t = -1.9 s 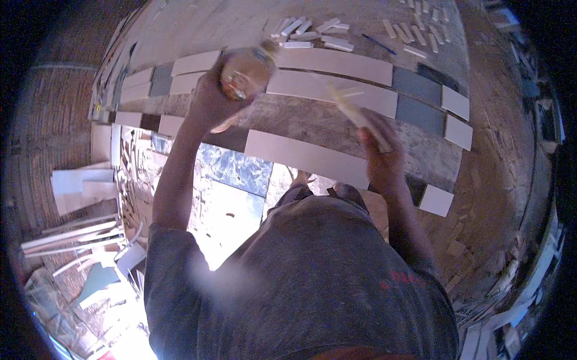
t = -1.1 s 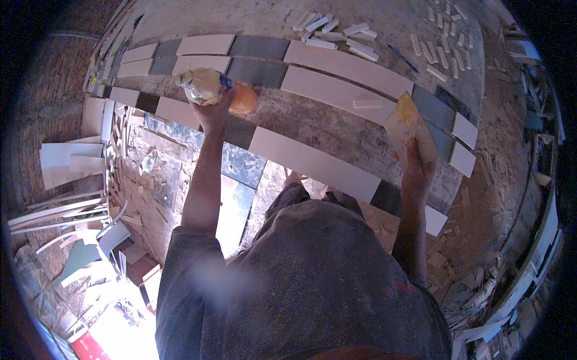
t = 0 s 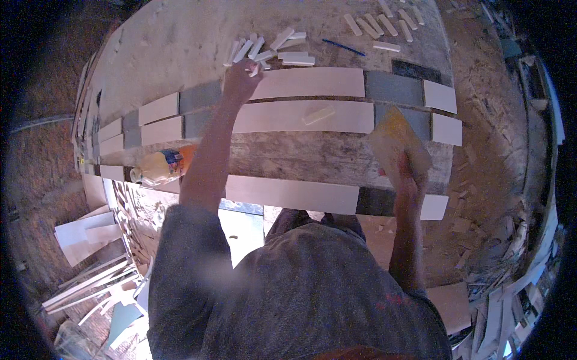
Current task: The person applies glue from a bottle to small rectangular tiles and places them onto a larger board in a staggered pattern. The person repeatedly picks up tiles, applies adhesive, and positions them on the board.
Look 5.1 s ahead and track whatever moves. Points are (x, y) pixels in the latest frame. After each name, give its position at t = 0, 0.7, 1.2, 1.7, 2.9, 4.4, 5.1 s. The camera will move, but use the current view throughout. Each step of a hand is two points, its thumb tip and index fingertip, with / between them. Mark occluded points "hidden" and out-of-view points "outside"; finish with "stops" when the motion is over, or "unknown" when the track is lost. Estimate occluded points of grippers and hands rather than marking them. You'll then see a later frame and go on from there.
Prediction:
flat glue spreader card: (399, 144) (361, 134) (356, 145) (329, 155) (341, 162) (337, 177) (343, 191)
small white rectangular tile: (255, 69) (264, 127) (282, 132) (292, 141) (281, 139) (285, 212) (284, 199)
left hand: (260, 71)/(257, 64) (254, 112)/(265, 97) (274, 130)/(277, 110) (284, 136)/(287, 116) (271, 126)/(273, 108) (289, 173)/(309, 166) (286, 157)/(302, 148)
right hand: (402, 155)/(400, 148) (365, 146)/(364, 132) (356, 159)/(351, 147) (340, 170)/(325, 146) (350, 172)/(340, 154) (372, 189)/(344, 180) (368, 203)/(344, 198)

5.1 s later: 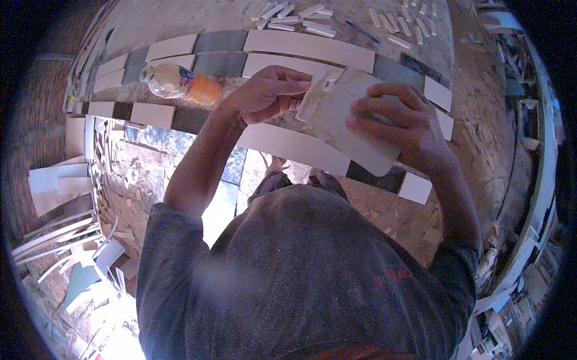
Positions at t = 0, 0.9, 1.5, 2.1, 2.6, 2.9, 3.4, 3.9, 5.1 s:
flat glue spreader card: (356, 120) (390, 121) (415, 154) (423, 155) (390, 99) (373, 72) (367, 72) (370, 81) (390, 100)
small white rectangular tile: (313, 95) (300, 65) (353, 51) stops
small white rectangular tile: hidden hidden hidden hidden (337, 51) (334, 55) (330, 53) (329, 48) (328, 85)
left hand: (307, 83)/(319, 85) (291, 57)/(304, 50) (344, 57)/(340, 47) (319, 38)/(320, 32) (331, 54)/(332, 45) (323, 61)/(325, 53) (323, 59)/(326, 49) (322, 52)/(328, 42) (320, 74)/(333, 79)
right hand: (375, 140)/(358, 121) (398, 135)/(392, 116) (416, 160)/(420, 146) (424, 159)/(428, 147) (389, 111)/(390, 103) (379, 89)/(377, 75) (372, 89)/(371, 75) (378, 97)/(376, 83) (403, 121)/(389, 100)

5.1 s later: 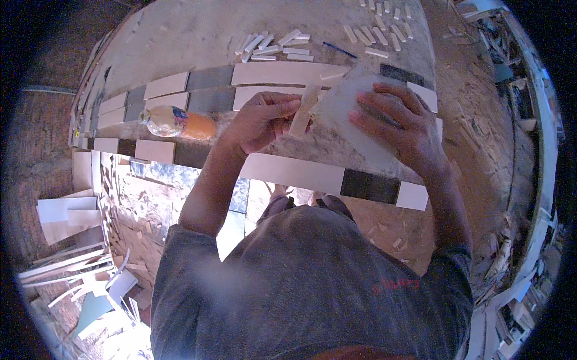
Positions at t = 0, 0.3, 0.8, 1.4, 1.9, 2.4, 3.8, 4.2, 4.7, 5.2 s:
flat glue spreader card: (361, 115) (349, 113) (353, 114) (331, 127) (390, 119) (402, 152) (373, 117) (359, 117) (333, 110) (319, 112)
small white rectangular tile: (304, 111) (306, 113) (306, 113) (305, 105) (277, 91) (303, 70) stops
small white rectangular tile: (263, 58) (263, 58) (263, 58) (263, 58) (263, 58) (263, 58) (281, 82) (281, 90) (287, 92) (286, 95)
left hand: (293, 102)/(309, 104) (295, 107)/(308, 107) (292, 106)/(305, 108) (296, 106)/(306, 107) (270, 88)/(275, 80) (302, 75)/(297, 69) (275, 83)/(275, 79) (271, 91)/(276, 81) (280, 99)/(283, 84) (283, 104)/(284, 90)
right hand: (378, 133)/(358, 115) (373, 132)/(350, 114) (373, 130)/(350, 114) (358, 147)/(330, 132) (400, 136)/(392, 116) (408, 158)/(406, 145) (371, 134)/(374, 125) (361, 130)/(358, 120) (336, 128)/(336, 116) (327, 125)/(324, 113)

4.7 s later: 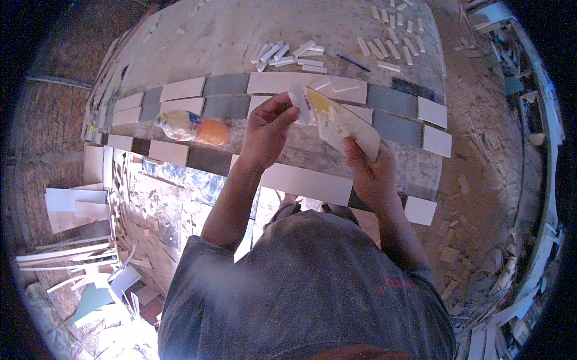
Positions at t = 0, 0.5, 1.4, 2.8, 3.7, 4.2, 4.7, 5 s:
flat glue spreader card: (343, 124) (330, 126) (331, 137) (334, 146) (386, 140) (401, 163) (406, 152) (403, 155)
small white rectangular tile: (300, 104) (300, 108) (290, 105) (297, 133) (270, 106) (292, 78) (297, 81) (297, 81)
left hand: (294, 111)/(297, 97) (296, 116)/(298, 102) (284, 109)/(287, 94) (292, 122)/(306, 124) (266, 104)/(269, 97) (294, 87)/(285, 81) (262, 72)/(256, 70) (259, 71)/(256, 68)
right hand: (346, 142)/(347, 130) (337, 139)/(334, 127) (339, 150)/(337, 138) (359, 164)/(336, 148) (393, 153)/(385, 135) (408, 171)/(406, 158) (411, 159)/(409, 146) (408, 163)/(406, 149)

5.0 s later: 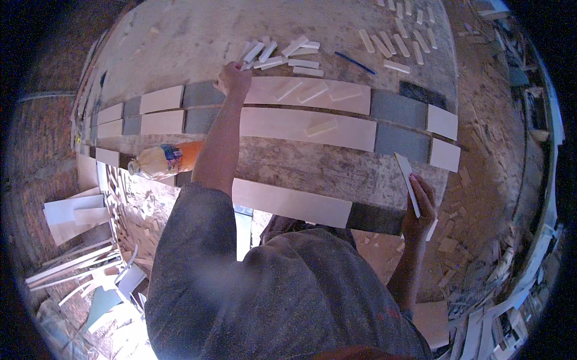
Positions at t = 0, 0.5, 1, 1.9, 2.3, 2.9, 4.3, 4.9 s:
flat glue spreader card: (408, 183) (397, 153) (396, 156) (326, 182) (331, 188) (329, 203) (341, 195) (341, 190)
small white rectangular tile: (242, 56) (241, 98) (262, 153) (284, 175) (276, 172) (272, 174) (283, 226) (279, 218)
left hand: (244, 71)/(241, 66) (229, 89)/(232, 78) (254, 128)/(271, 117) (281, 161)/(280, 138) (273, 156)/(272, 135) (261, 153)/(261, 129) (280, 182)/(302, 178) (282, 179)/(301, 177)
right hand: (412, 191)/(412, 177) (401, 168)/(404, 156) (393, 174)/(398, 163) (336, 201)/(330, 180) (342, 205)/(337, 186) (341, 214)/(337, 197) (368, 206)/(345, 195) (365, 197)/(340, 190)

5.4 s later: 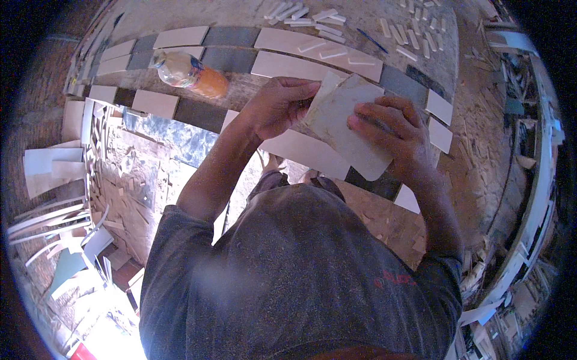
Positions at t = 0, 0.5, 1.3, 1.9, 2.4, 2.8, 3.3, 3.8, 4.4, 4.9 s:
plastic glue bottle: (190, 75) (190, 75) (190, 75) (190, 75) (190, 75) (190, 75) (190, 75) (190, 75) (192, 66) (288, 50)
flat glue spreader card: (352, 124) (364, 100) (342, 121) (358, 99) (366, 128) (406, 138) (409, 135) (368, 104) (359, 105) (361, 105)
small white rectangular tile: (322, 97) (319, 103) (318, 77) (318, 80) (306, 68) (276, 39) (286, 38) (286, 34) (286, 34) hidden
left hand: (315, 84)/(327, 90) (313, 87)/(323, 90) (306, 72)/(319, 71) (306, 69)/(316, 68) (291, 59)/(294, 52) (269, 44)/(261, 41) (271, 48)/(260, 37) (224, 110)/(209, 110) (212, 67)/(181, 59) (271, 75)/(276, 28)
right hand: (372, 144)/(358, 123) (385, 122)/(368, 95) (351, 140)/(345, 115) (387, 119)/(368, 92) (389, 136)/(376, 117) (403, 151)/(406, 144) (410, 146)/(410, 140) (386, 112)/(372, 108) (371, 112)/(371, 101) (357, 118)/(368, 97)

